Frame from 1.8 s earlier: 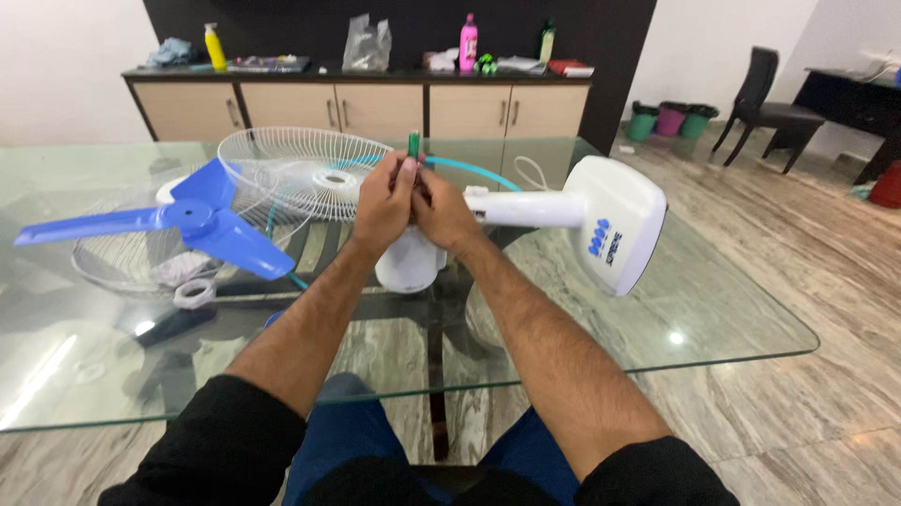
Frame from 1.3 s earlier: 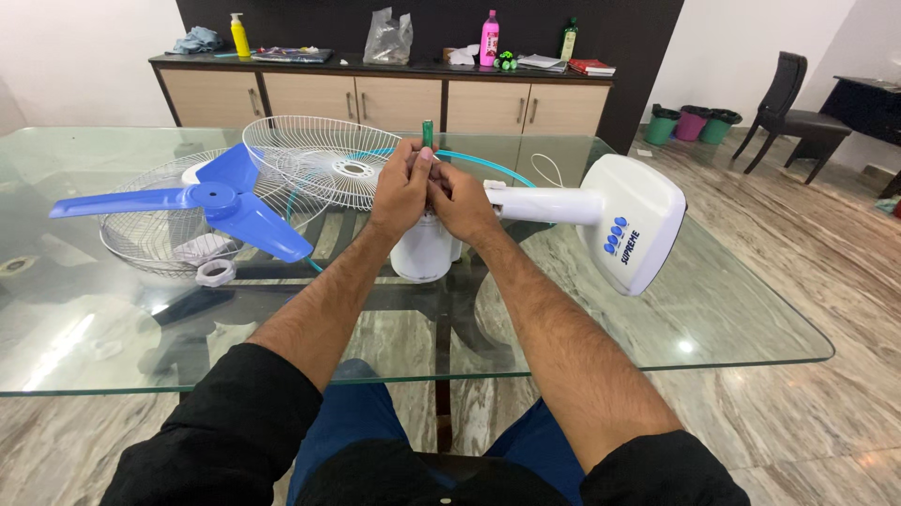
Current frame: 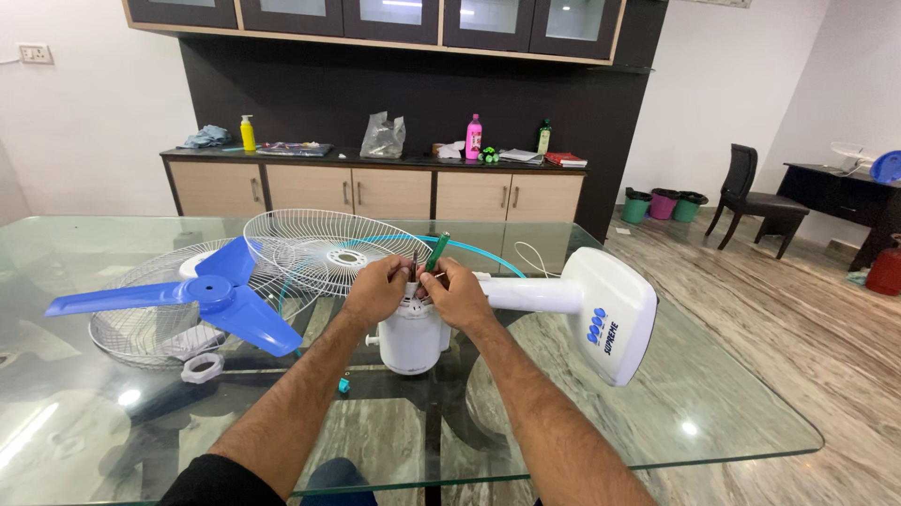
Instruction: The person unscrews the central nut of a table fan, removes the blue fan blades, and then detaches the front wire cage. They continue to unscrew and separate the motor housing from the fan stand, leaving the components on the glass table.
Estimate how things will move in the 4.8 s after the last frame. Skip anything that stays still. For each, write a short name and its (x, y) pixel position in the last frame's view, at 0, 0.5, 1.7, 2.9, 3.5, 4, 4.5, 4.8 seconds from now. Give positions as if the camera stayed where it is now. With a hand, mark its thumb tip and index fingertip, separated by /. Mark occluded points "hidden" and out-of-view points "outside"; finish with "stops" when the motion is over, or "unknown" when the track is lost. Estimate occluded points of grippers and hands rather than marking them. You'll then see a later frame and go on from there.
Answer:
green-handled screwdriver: (434, 259) (422, 257) (418, 256) (418, 251) (414, 240) (416, 243) (420, 235) (411, 236)
left hand: (405, 272)/(411, 270) (407, 267)/(414, 264) (420, 233)/(432, 236) (417, 233)/(425, 233) (426, 237)/(417, 243) (424, 236)/(430, 227) stops

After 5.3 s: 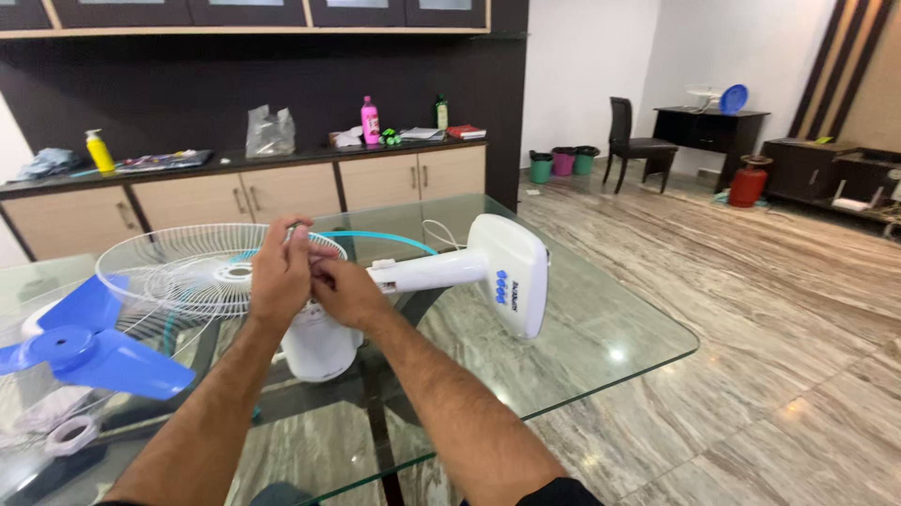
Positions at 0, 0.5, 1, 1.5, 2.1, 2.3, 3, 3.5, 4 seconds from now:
green-handled screwdriver: (293, 239) (311, 235) (314, 236) (314, 240) (316, 235) (316, 238) (321, 235) (318, 236) (315, 243)
left hand: (303, 228)/(310, 222) (318, 227)/(316, 220) (321, 227)/(318, 214) (321, 227)/(329, 223) (325, 230)/(322, 223) (315, 231)/(325, 223) (317, 238)/(322, 223) (316, 239)/(315, 220) (316, 239)/(311, 225)
right hand: (309, 281)/(312, 282) (325, 278)/(325, 272) (326, 278)/(322, 276) (322, 279)/(327, 282) (326, 282)/(323, 277) (323, 279)/(321, 275) (324, 280)/(321, 283) (323, 282)/(321, 279) (325, 291)/(323, 294)

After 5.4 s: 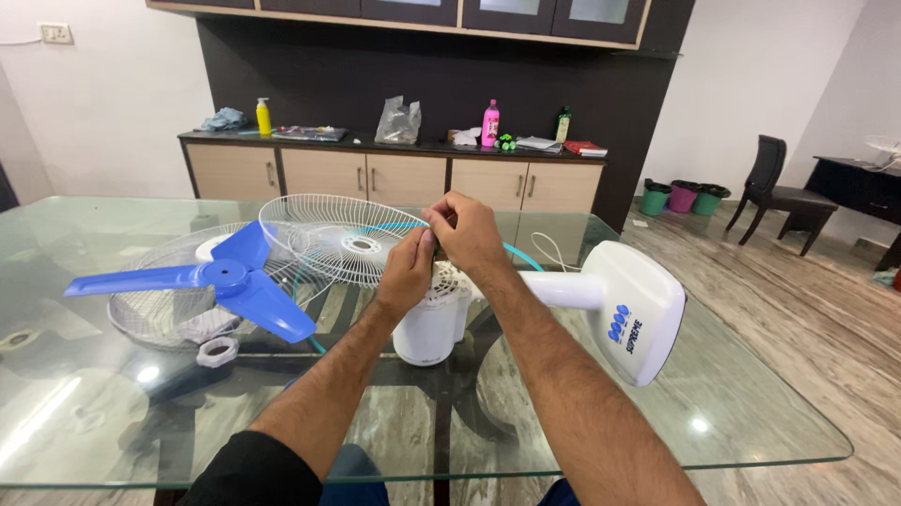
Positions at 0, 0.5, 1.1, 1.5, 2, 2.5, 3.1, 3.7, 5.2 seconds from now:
left hand: (430, 232)/(434, 245) (434, 236)/(438, 235) (438, 243)/(443, 235) (435, 242)/(441, 246) (434, 242)/(443, 237) (438, 251)/(440, 235) (434, 252)/(444, 239) (427, 245)/(439, 246) (427, 247)/(422, 241)
right hand: (426, 213)/(432, 217) (426, 214)/(425, 213) (425, 217)/(415, 217) (432, 214)/(422, 210) (434, 216)/(425, 206) (411, 226)/(405, 209) (425, 225)/(443, 207) (429, 225)/(430, 213) (426, 221)/(428, 209)

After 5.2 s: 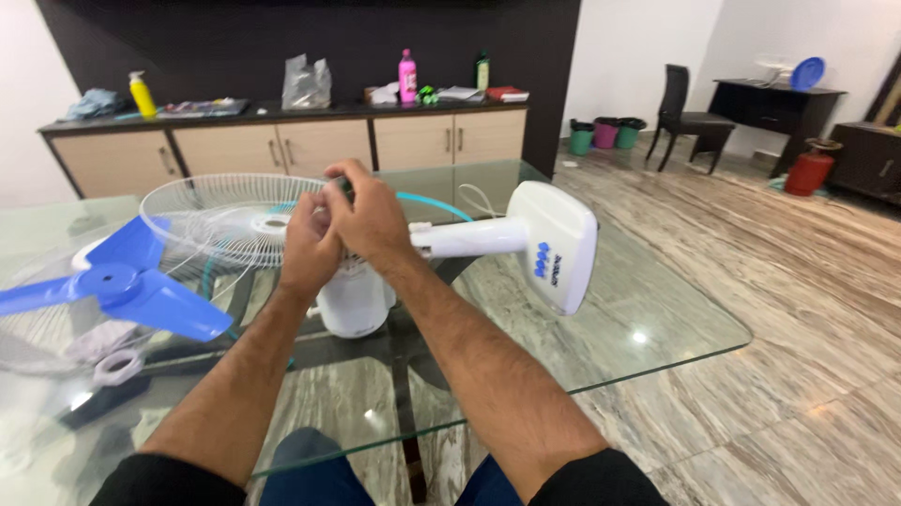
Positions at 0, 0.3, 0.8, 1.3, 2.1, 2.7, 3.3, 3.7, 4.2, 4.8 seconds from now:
green-handled screwdriver: (342, 190) (347, 186) (346, 195) (342, 195) (339, 195) (347, 194) (349, 198) (347, 202) (348, 211) (345, 212)
left hand: (343, 216)/(336, 210) (345, 211)/(347, 210) (345, 212)/(340, 206) (349, 206)/(353, 208) (350, 208)/(344, 202) (350, 216)/(365, 210) (354, 218)/(361, 216) (359, 219)/(365, 204) (358, 216)/(365, 215) (360, 218)/(365, 218)
right hand: (332, 188)/(333, 174) (338, 182)/(332, 166) (331, 191)/(325, 175) (327, 192)/(317, 178) (320, 194)/(322, 175) (330, 185)/(337, 197) (335, 188)/(347, 181) (339, 185)/(341, 182) (341, 182)/(338, 178) (341, 182)/(334, 177)

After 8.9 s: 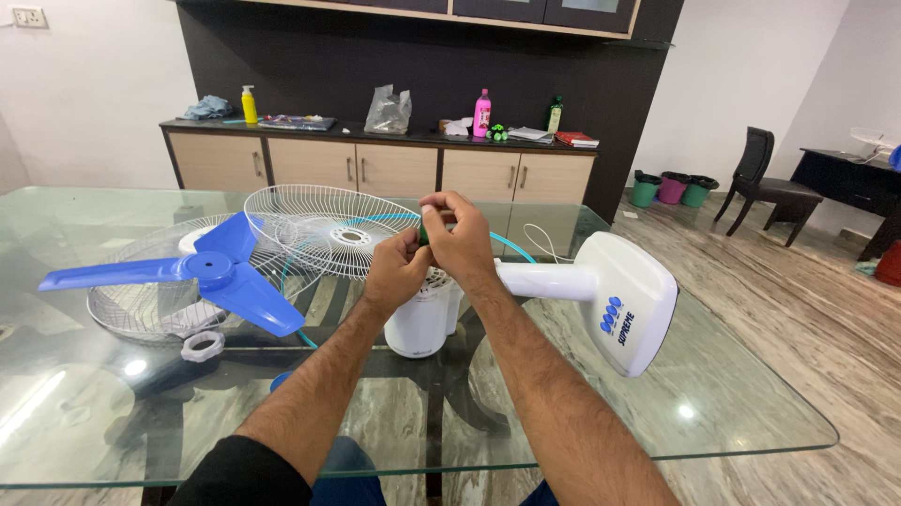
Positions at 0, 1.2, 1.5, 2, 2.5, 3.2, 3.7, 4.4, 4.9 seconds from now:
right hand: (428, 209)/(422, 206) (422, 206)/(427, 203) (422, 207)/(433, 203) (431, 205)/(420, 201) (428, 205)/(421, 202) (426, 206)/(423, 203) (424, 210)/(431, 206) (421, 211)/(430, 204) (445, 186)/(439, 184)

